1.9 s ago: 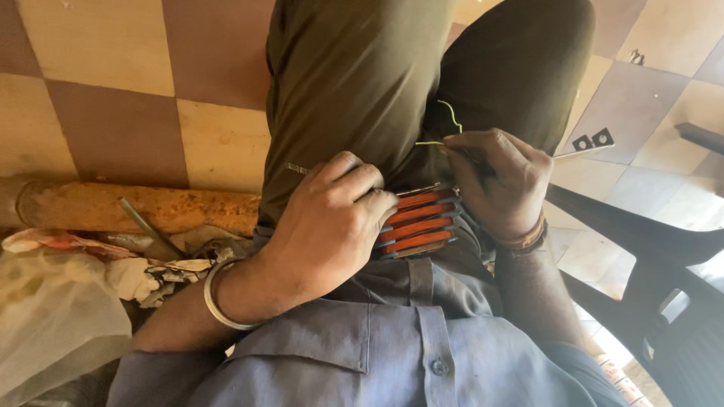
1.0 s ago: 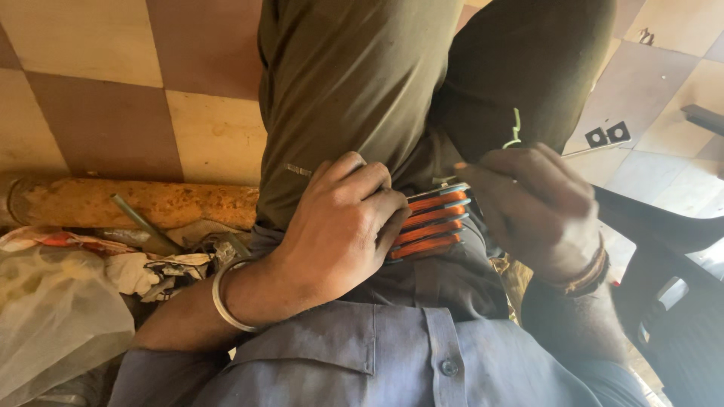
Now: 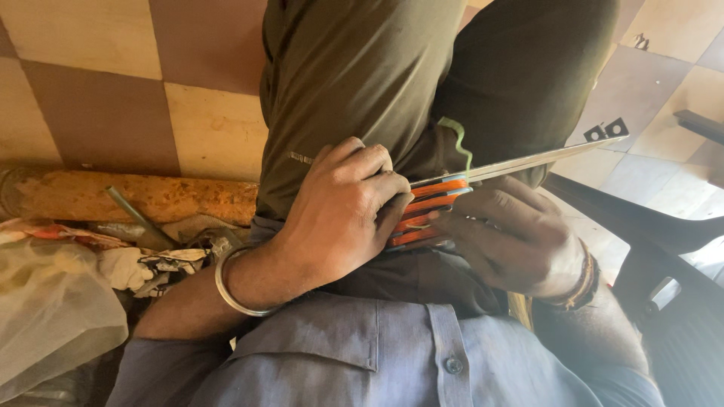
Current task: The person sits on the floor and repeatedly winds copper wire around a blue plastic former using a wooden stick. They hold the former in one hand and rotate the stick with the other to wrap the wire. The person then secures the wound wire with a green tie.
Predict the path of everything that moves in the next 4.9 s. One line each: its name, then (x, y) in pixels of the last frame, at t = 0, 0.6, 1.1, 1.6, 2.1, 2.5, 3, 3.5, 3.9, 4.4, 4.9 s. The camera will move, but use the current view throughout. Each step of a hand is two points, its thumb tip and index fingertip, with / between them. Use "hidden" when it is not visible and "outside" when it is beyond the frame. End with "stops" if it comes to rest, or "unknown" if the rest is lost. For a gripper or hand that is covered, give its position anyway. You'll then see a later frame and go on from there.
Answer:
blue former with copper coils on a slotted bar: (423, 211) (415, 212) (412, 209) (409, 204) (415, 184) (421, 180) (438, 175) (443, 174) (443, 172) (447, 173) (449, 174)
green tie: (465, 155) (453, 153) (452, 146) (442, 150) (441, 126) (439, 107) (433, 160) (428, 157) (428, 155) (428, 150) (450, 104)
left hand: (405, 200)/(403, 194) (403, 199)/(401, 193) (398, 193)/(398, 188) (399, 186)/(399, 176) (394, 159)/(394, 150) (402, 149)/(400, 136) (410, 159)/(406, 151) (409, 165)/(405, 158) (409, 164)/(406, 156) (416, 169)/(413, 156) (422, 208)/(435, 184)
right hand: (457, 230)/(441, 216) (456, 227)/(430, 208) (452, 232)/(426, 207) (447, 221)/(419, 200) (440, 170)/(428, 166) (439, 156)/(424, 157) (458, 149)/(429, 151) (448, 150)/(433, 140) (446, 146)/(428, 138) (443, 149)/(425, 139) (446, 154)/(423, 138)

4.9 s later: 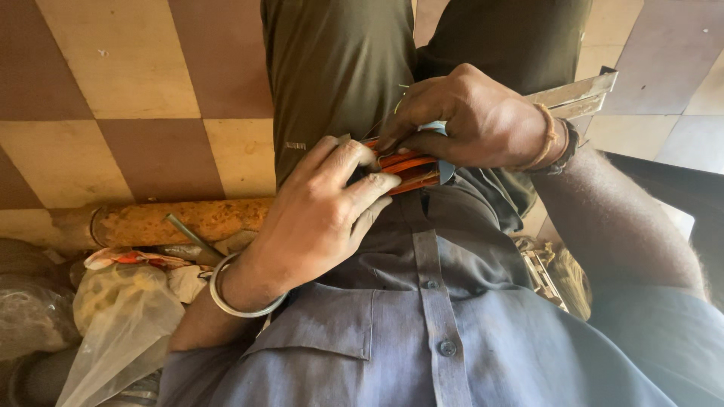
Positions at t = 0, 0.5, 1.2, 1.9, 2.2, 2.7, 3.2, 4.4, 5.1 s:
blue former with copper coils on a slotted bar: (409, 167) (410, 168) (411, 164) (408, 171) (420, 171) (424, 159) (428, 151) (404, 154) (410, 139)
green tie: (398, 104) (406, 96) (415, 88) (411, 101) (414, 104) (421, 100) hidden (402, 115) hidden
left hand: (387, 202)/(394, 179) (374, 191)/(390, 188) (387, 185)/(387, 173) (380, 200)/(389, 189) (389, 194)/(393, 188) (394, 176)/(394, 167) (414, 144)/(412, 137) (392, 107)/(395, 93) (399, 145)/(366, 152)
right hand: (409, 149)/(382, 139) (410, 152)/(385, 139) (415, 153)/(394, 139) (407, 164)/(384, 144) (413, 170)/(392, 140) (442, 142)/(423, 122) (420, 171)/(417, 132) (439, 171)/(426, 163) (402, 196)/(405, 183)

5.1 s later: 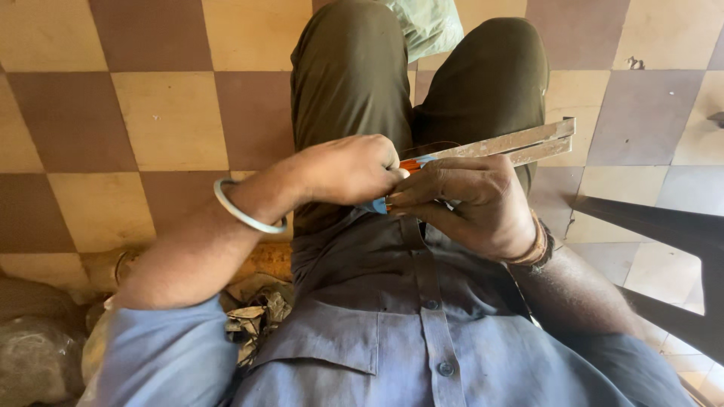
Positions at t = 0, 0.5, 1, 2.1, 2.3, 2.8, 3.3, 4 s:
blue former with copper coils on a slotted bar: (407, 172) (406, 177) (412, 178) (414, 178) (405, 182) (401, 182) (396, 182) (384, 187)
green tie: hidden hidden hidden (390, 154) (400, 153) (393, 156) (401, 155) (385, 171)
left hand: (400, 180)/(373, 188) (374, 199)/(363, 188) (385, 171)/(388, 169) (387, 173)/(384, 168) (390, 174)/(389, 180) (392, 169)/(391, 183) (390, 164)/(389, 164) (381, 185)/(397, 167)
right hand: (401, 214)/(403, 201) (421, 203)/(421, 195) (432, 180)/(432, 168) (420, 156)/(421, 142) (416, 182)/(413, 165) (410, 185)/(401, 166) (403, 183)/(405, 165) (398, 181)/(391, 165)

